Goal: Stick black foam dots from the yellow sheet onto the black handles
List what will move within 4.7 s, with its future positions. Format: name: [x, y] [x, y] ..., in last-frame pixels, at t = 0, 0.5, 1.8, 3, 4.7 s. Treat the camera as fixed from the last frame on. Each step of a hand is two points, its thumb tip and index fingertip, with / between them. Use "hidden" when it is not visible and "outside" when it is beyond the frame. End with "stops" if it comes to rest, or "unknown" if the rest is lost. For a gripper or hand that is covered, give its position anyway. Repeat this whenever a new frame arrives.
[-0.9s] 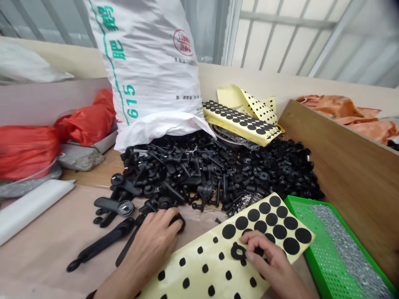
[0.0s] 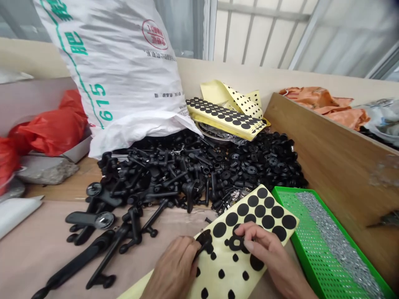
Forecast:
black plastic crank handle: [199, 244] [212, 261] [214, 259] [215, 259] hidden
black foam dot: [236, 243] [240, 250] [227, 256] [226, 255] hidden
left hand: [187, 252]/[199, 249] [206, 266]/[210, 271] [217, 267]/[226, 244] [221, 256]/[227, 248] outside/[193, 274]
right hand: [245, 242]/[248, 248] [247, 248]/[252, 254] [237, 254]/[241, 261] [233, 252]/[238, 260] [229, 238]/[224, 238]

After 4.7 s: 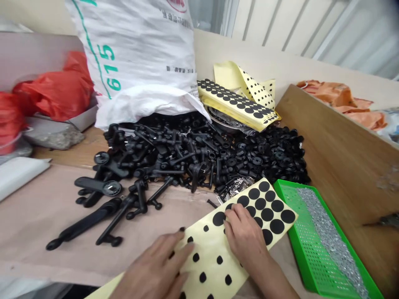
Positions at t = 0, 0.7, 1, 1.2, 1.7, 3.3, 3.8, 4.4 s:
black plastic crank handle: [98, 185] [98, 185] [98, 185] [98, 185] [98, 185] [145, 211] [154, 210] [155, 212]
black plastic crank handle: [116, 219] [116, 219] [116, 219] [116, 219] [116, 219] [156, 215] [167, 218] [173, 221]
black foam dot: [219, 218] [219, 218] [219, 218] [219, 218] [218, 222] [222, 236] [225, 231] [228, 228]
left hand: [176, 266]/[194, 245] [211, 234]/[219, 222] [213, 233]/[219, 222] [212, 233]/[219, 222] [207, 235]/[216, 229] [152, 216]/[160, 199] [156, 220]/[166, 200] [142, 216]/[164, 198]
right hand: [229, 219]/[224, 219] [231, 218]/[224, 218] [229, 217]/[226, 223] [229, 217]/[227, 222] [227, 223]/[227, 232] [231, 235]/[232, 242] [233, 230]/[235, 237] [236, 227]/[240, 236]

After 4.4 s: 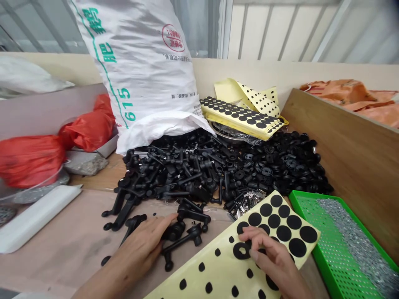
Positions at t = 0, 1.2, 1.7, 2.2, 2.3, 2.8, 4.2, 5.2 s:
black plastic crank handle: [167, 232] [223, 236] [226, 257] [228, 260] [228, 260] [228, 260] [227, 260] [217, 255]
black foam dot: [241, 250] [259, 252] [250, 251] [243, 249] [243, 250] [242, 250] [241, 250] [223, 232]
left hand: [156, 236]/[175, 217] [229, 235]/[229, 226] [235, 259]/[243, 235] [230, 255]/[238, 234] [231, 256]/[239, 236] [233, 245]/[242, 236] [239, 246]/[248, 251] [221, 226]/[228, 229]
right hand: [250, 249]/[255, 259] [266, 251]/[273, 259] [261, 251]/[268, 259] [255, 250]/[262, 260] [254, 251]/[262, 260] [251, 251]/[259, 259] [248, 250]/[254, 257] [241, 258]/[241, 260]

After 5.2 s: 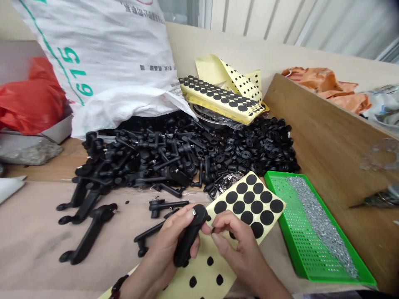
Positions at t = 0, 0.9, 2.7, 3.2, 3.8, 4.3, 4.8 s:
black plastic crank handle: [190, 234] [189, 243] hidden hidden hidden hidden hidden
left hand: [197, 208]/[204, 210] [192, 215]/[197, 222] [146, 295]/[172, 269] [183, 260]/[201, 248] [166, 231]/[173, 216] [181, 232]/[192, 221] [219, 242]/[229, 232]
right hand: [216, 234]/[215, 236] [219, 238]/[211, 242] [216, 248]/[203, 241] [229, 236]/[218, 234] [233, 216]/[229, 220] [236, 214]/[231, 220] [235, 218]/[233, 227]

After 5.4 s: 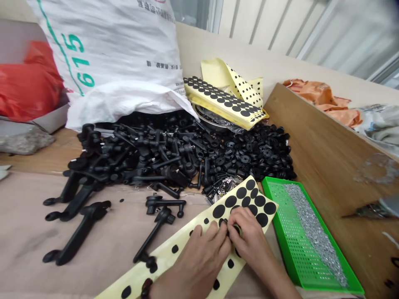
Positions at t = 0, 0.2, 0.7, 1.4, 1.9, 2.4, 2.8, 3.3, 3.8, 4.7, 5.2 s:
black plastic crank handle: [152, 235] [152, 235] [153, 225] [210, 247] [208, 243] [206, 243] [206, 243] [205, 242] [204, 242] [198, 240] hidden
black foam dot: [224, 223] [225, 224] [227, 222] [232, 234] [228, 238] [223, 239] [222, 238] [222, 238] [220, 238] [212, 237] hidden
left hand: [219, 257]/[229, 238] [217, 255]/[227, 242] [159, 221]/[163, 208] [222, 249]/[218, 225] [217, 251]/[225, 231] [212, 249]/[225, 228] [208, 254]/[226, 228] [214, 249]/[226, 227] [214, 240]/[221, 228] [212, 237]/[214, 230] unknown
right hand: [233, 222]/[232, 232] [232, 226]/[230, 235] [235, 231]/[236, 238] [241, 232]/[244, 236] [237, 235]/[242, 243] [233, 236]/[238, 242] [231, 236]/[236, 242] [230, 236]/[234, 242] [228, 237]/[233, 243] [233, 230]/[224, 229] [211, 262]/[199, 251]

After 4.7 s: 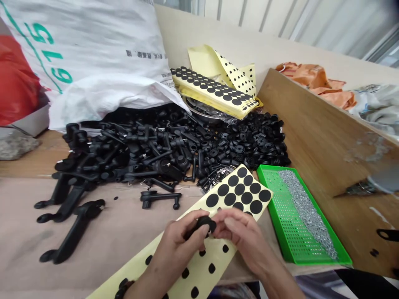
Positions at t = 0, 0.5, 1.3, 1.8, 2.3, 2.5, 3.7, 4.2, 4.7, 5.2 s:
black plastic crank handle: [160, 197] [160, 197] [160, 197] [160, 197] [160, 197] [160, 197] [125, 206] [187, 227] [193, 230] [193, 233]
black foam dot: hidden [220, 223] [220, 223] [220, 223] [211, 228] [214, 228] [214, 229] [209, 228] [207, 226] [205, 226]
right hand: [226, 218]/[218, 217] [206, 248]/[193, 239] [224, 224]/[217, 223] [226, 220]/[219, 225] [223, 226]/[221, 236] [223, 226]/[220, 232] [226, 226]/[228, 234] [221, 224]/[225, 231] [219, 223]/[224, 229] [216, 225]/[222, 231]

